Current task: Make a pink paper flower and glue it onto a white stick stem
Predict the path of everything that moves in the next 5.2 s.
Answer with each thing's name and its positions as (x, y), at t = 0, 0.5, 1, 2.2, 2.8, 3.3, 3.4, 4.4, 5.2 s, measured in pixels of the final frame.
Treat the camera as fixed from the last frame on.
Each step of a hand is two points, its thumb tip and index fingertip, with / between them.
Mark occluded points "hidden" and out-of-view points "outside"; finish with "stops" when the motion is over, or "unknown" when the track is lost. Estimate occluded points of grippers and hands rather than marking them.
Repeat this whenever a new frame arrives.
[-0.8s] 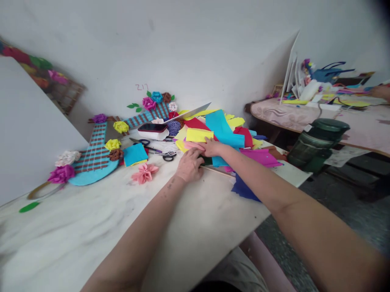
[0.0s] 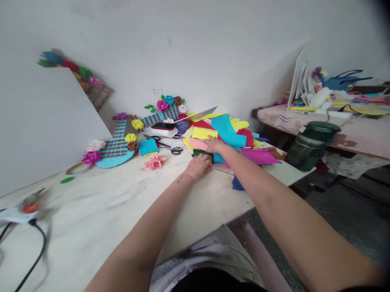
pink paper flower: (155, 162) (155, 162) hidden (157, 162) (158, 165) (157, 169) (160, 170) (163, 173) (163, 174)
thin white stick: (222, 171) (205, 165) (177, 144) (164, 153) (172, 170) (168, 161) (165, 153) (157, 160) (156, 159)
left hand: (210, 169)/(211, 168) (190, 168)/(189, 169) (166, 154)/(163, 159) (149, 162)/(143, 162) (149, 167)/(147, 164) unknown
right hand: (202, 152)/(200, 138) (205, 149)/(199, 138) (192, 124)/(187, 133) (165, 151)/(165, 153) (163, 164)/(154, 160) (164, 159)/(158, 159) (167, 159)/(160, 154) (158, 165)/(167, 170) (159, 166)/(169, 170)

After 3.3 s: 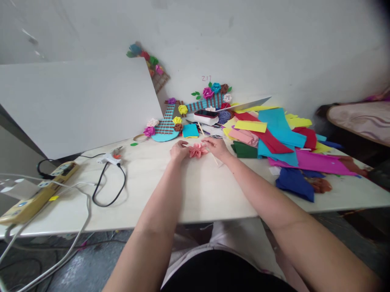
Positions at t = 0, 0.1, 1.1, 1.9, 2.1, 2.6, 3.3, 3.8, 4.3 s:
pink paper flower: (197, 150) (198, 151) (201, 155) stops
thin white stick: (208, 144) (206, 137) (198, 142) (198, 141) (198, 140) (197, 137) stops
right hand: (206, 142)/(200, 141) (207, 143)/(202, 137) (199, 146)/(206, 153) (200, 147)/(209, 152) (200, 147)/(208, 152) (201, 144)/(208, 150) stops

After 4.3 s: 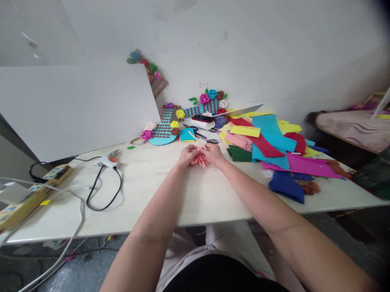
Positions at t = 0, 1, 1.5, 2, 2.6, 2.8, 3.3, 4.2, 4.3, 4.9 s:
thin white stick: (195, 140) (196, 143) (195, 146) (193, 146) (194, 146) (194, 147) stops

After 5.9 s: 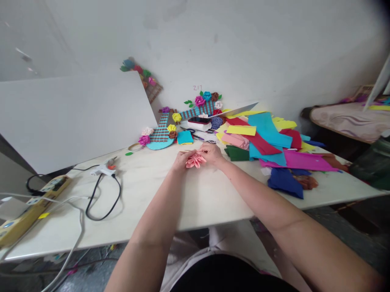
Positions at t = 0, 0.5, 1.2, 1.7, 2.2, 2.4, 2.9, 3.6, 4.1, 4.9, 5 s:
left hand: (196, 150)/(194, 157) (196, 151)/(193, 158) (197, 153)/(197, 156) (195, 150)/(197, 156) (197, 154)/(198, 154) (196, 152)/(194, 146) (196, 151)/(192, 141) (196, 151)/(195, 144) (197, 152)/(196, 147) (196, 155)/(198, 155) (197, 155)/(198, 155)

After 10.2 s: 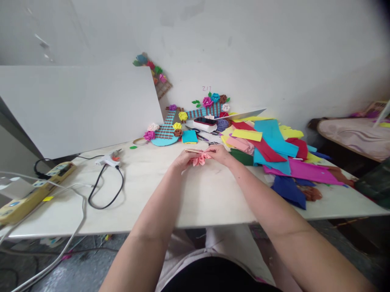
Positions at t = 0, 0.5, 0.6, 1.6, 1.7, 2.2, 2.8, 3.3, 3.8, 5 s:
left hand: (202, 156)/(204, 154) (200, 149)/(203, 154) (201, 148)/(203, 154) (203, 152)/(204, 158) stops

